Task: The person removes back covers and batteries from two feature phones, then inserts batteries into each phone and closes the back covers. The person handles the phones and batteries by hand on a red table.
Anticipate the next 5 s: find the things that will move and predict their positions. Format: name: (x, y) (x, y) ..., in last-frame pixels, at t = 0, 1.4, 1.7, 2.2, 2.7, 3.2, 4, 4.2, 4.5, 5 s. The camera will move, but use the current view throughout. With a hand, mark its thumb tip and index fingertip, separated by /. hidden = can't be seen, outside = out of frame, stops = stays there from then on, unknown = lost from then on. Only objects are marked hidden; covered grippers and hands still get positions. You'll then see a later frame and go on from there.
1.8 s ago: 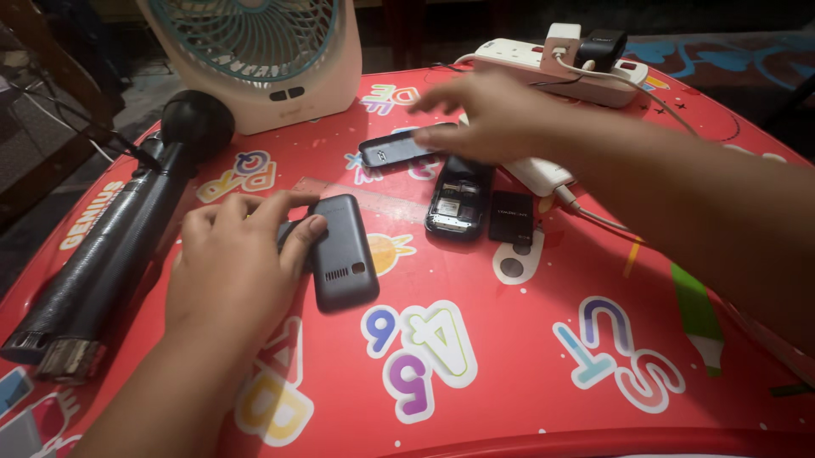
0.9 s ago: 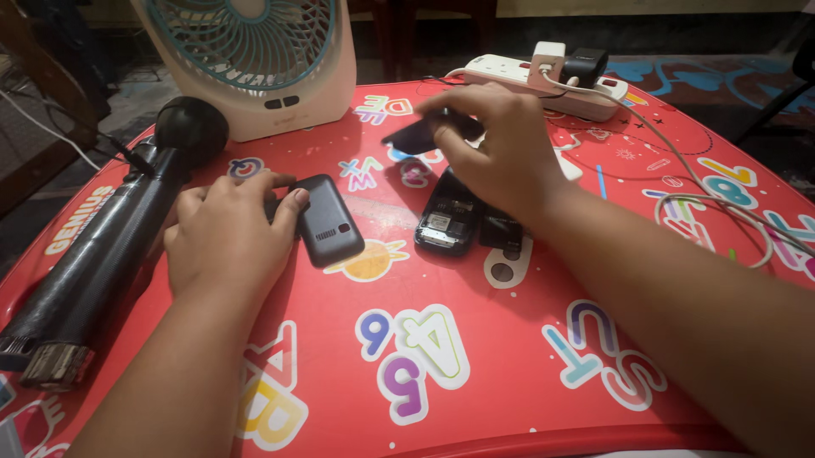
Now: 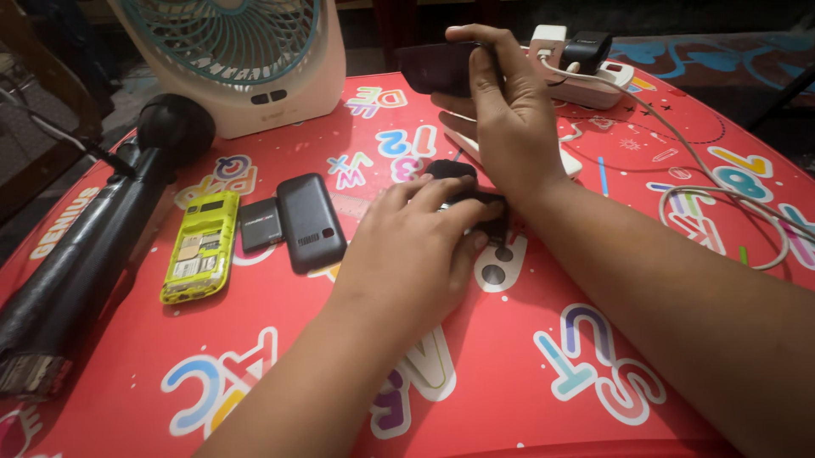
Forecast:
yellow-green feature phone: (201, 247) (201, 247) (201, 247) (201, 247) (201, 247) (201, 247) (201, 247) (201, 247) (201, 247) (213, 218)
black feature phone: (452, 184) (375, 205) (374, 202) (368, 200) (365, 207) stops
black Symphony phone battery: (494, 216) (410, 203) (407, 202) (401, 192) stops
dark blue phone back cover: (446, 67) (419, 147) (424, 162) (434, 160) (427, 157) (424, 165) (437, 168) (443, 176) hidden hidden
left hand: (477, 237)/(488, 207) (416, 214)/(392, 181) (410, 214)/(392, 181) (403, 185)/(380, 168) (301, 202)/(271, 186) (298, 197)/(278, 167) (317, 182)/(309, 174) (331, 184)/(323, 181) (348, 186)/(364, 175) (246, 221)/(206, 177)
right hand: (480, 51)/(454, 36) (430, 166)/(413, 144) (419, 181)/(408, 153) (417, 179)/(412, 156) (410, 173)/(406, 160) (406, 192)/(402, 158) (430, 173)/(420, 160) (418, 164)/(412, 153) (391, 181)/(384, 166) (366, 182)/(355, 164)

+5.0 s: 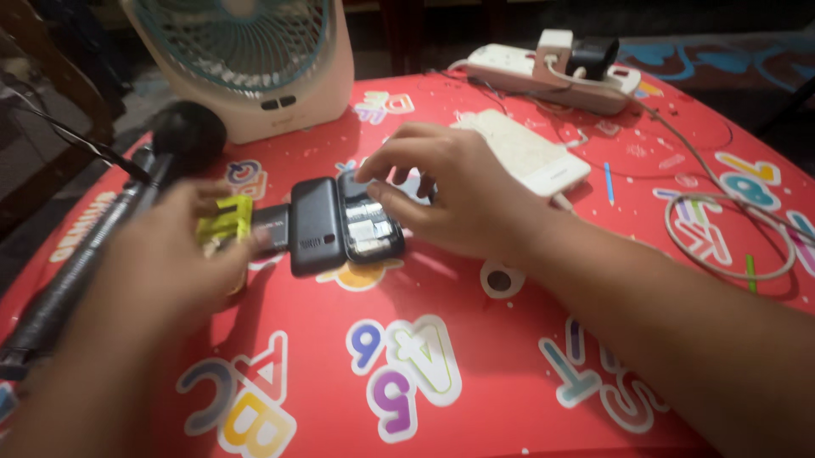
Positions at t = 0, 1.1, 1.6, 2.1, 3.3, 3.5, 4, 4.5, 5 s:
yellow-green feature phone: (224, 232) (233, 195) (313, 194) (297, 196) (339, 217) (335, 221) (332, 217) (321, 206) (337, 208)
black Symphony phone battery: (270, 229) (323, 186) (375, 156) (383, 143) (341, 192) (336, 200) (333, 219) (331, 216) (339, 219)
left hand: (256, 233)/(217, 190) (158, 131)/(231, 139) (257, 134)/(323, 132) (215, 124)/(290, 124) (262, 137)/(356, 157) (260, 137)/(357, 158) (284, 141)/(350, 157) (260, 151)/(330, 144) (275, 147)/(345, 149)
right hand: (371, 193)/(360, 175) (323, 234)/(325, 108) (363, 200)/(385, 93) (370, 185)/(395, 87) (349, 201)/(343, 146) (343, 204)/(326, 157) (340, 229)/(320, 148) (335, 227)/(331, 150) (344, 217)/(343, 143)

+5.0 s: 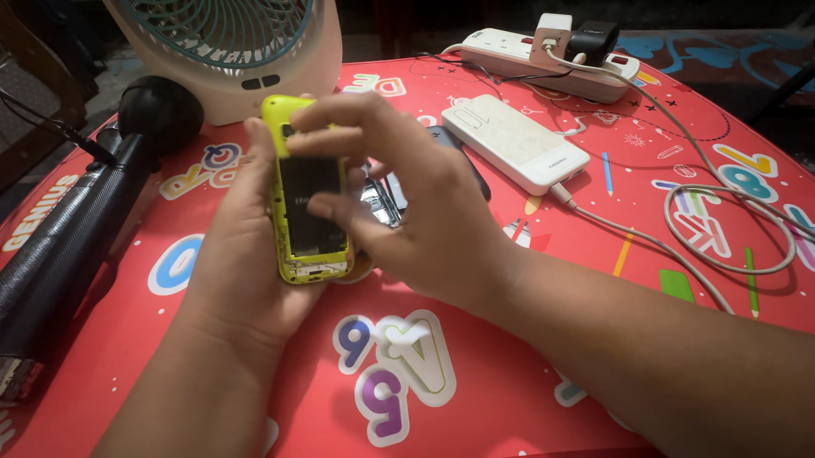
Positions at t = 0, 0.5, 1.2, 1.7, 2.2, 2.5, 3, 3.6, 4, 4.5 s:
yellow-green feature phone: (307, 191) (292, 196) (270, 183) (281, 186) (294, 202) (297, 201) (307, 210) (303, 203) (303, 211) (277, 202)
black Symphony phone battery: (312, 205) (302, 209) (375, 110) (313, 172) (306, 193) (308, 217) (321, 233) (317, 219) (314, 222) (312, 215)
left hand: (241, 123)/(323, 128) (232, 129)/(297, 136) (194, 133)/(274, 125) (220, 122)/(291, 117) (245, 126)/(309, 128) (251, 131)/(303, 127) (288, 148)/(308, 146) (256, 140)/(313, 137) (221, 138)/(311, 139) (195, 136)/(295, 135)
right hand: (318, 203)/(315, 118) (315, 235)/(304, 160) (353, 142)/(349, 104) (327, 163)/(330, 125) (326, 177)/(307, 141) (321, 203)/(304, 170) (333, 218)/(314, 193) (313, 222)/(312, 174) (316, 231)/(306, 176) (312, 235)/(310, 166)

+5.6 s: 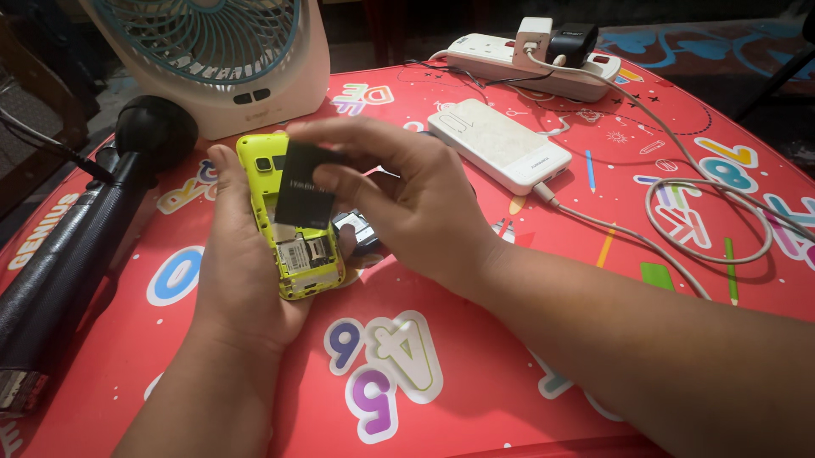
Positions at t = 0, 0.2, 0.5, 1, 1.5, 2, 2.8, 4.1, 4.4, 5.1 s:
yellow-green feature phone: (290, 216) (291, 218) (295, 218) (298, 224) (291, 216) (248, 194) (187, 240) hidden hidden (212, 264)
black feature phone: (358, 232) (358, 232) (358, 232) (358, 232) (358, 232) (358, 232) (358, 232) (355, 211) (360, 201) (323, 158)
black Symphony phone battery: (309, 186) (303, 204) (309, 208) (307, 237) (299, 231) (259, 215) (199, 252) hidden hidden hidden
black Symphony phone battery: hidden hidden hidden hidden hidden hidden hidden (406, 171) (410, 139) (379, 150)
left hand: (207, 145)/(304, 148) (207, 148)/(302, 151) (213, 146)/(314, 162) (211, 148)/(315, 165) (202, 149)/(308, 161) (211, 157)/(233, 136) (201, 206)/(174, 198) (368, 269)/(291, 154) (378, 266)/(308, 138) (306, 161)/(316, 142)
right hand: (318, 177)/(297, 133) (319, 190)/(291, 152) (320, 203)/(292, 169) (322, 222)/(283, 196) (318, 241)/(279, 219) (314, 185)/(296, 143) (326, 190)/(334, 139) (399, 194)/(382, 126) (395, 176)/(386, 94) (366, 142)/(357, 87)

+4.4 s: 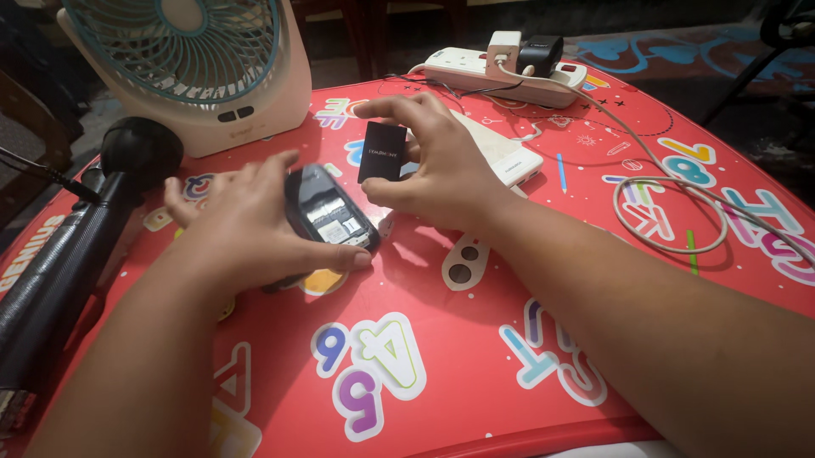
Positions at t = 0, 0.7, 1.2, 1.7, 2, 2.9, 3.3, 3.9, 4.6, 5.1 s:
black feature phone: (331, 212) (292, 175) (321, 206) (318, 204) (323, 206) (313, 204) (315, 209) (313, 213) (301, 219) (242, 181)
black Symphony phone battery: (382, 153) (350, 165) (338, 172) (333, 186) (331, 218) (319, 219) (330, 184) (320, 219) (315, 234) (268, 213)
dark grey phone back cover: (236, 218) (236, 218) (236, 218) (236, 218) (236, 218) (236, 218) (236, 218) (236, 218) (236, 218) (265, 206)
left hand: (359, 275)/(287, 156) (284, 177)/(293, 159) (270, 155)/(338, 164) (272, 144)/(344, 165) (251, 148)/(337, 157) (294, 155)/(320, 154) (242, 135)/(330, 142) (235, 136)/(323, 154) (245, 150)/(324, 165) (184, 135)/(229, 126)
right hand: (369, 187)/(357, 111) (338, 157)/(327, 107) (330, 171)/(332, 145) (336, 166)/(323, 145) (322, 196)/(315, 171) (313, 207)/(306, 168) (313, 195)/(321, 144) (308, 223)/(309, 175) (307, 220)/(299, 193) (308, 172)/(294, 140)

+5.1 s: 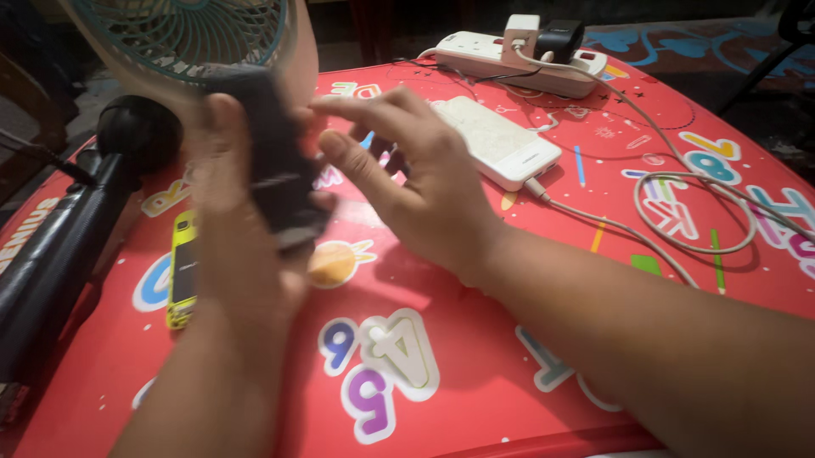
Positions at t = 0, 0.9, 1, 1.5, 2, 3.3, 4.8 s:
black feature phone: (267, 159) (190, 178) (208, 176) (294, 200) (301, 207) (318, 164) (279, 167)
black Symphony phone battery: (283, 197) (216, 191) (234, 192) hidden hidden hidden hidden
dark grey phone back cover: (282, 189) (326, 173) (333, 121) (317, 181) (317, 201) (326, 161) (278, 158)
left hand: (199, 111)/(245, 103) (75, 151)/(187, 121) (100, 146)/(208, 122) (224, 143)/(308, 128) (244, 148)/(325, 150) (273, 128)/(323, 125) (310, 130)/(296, 102)
right hand: (327, 155)/(313, 121) (343, 202)/(350, 128) (352, 167)/(353, 106) (375, 215)/(288, 156) (355, 226)/(286, 166) (326, 171)/(313, 104) (322, 209)/(305, 88)

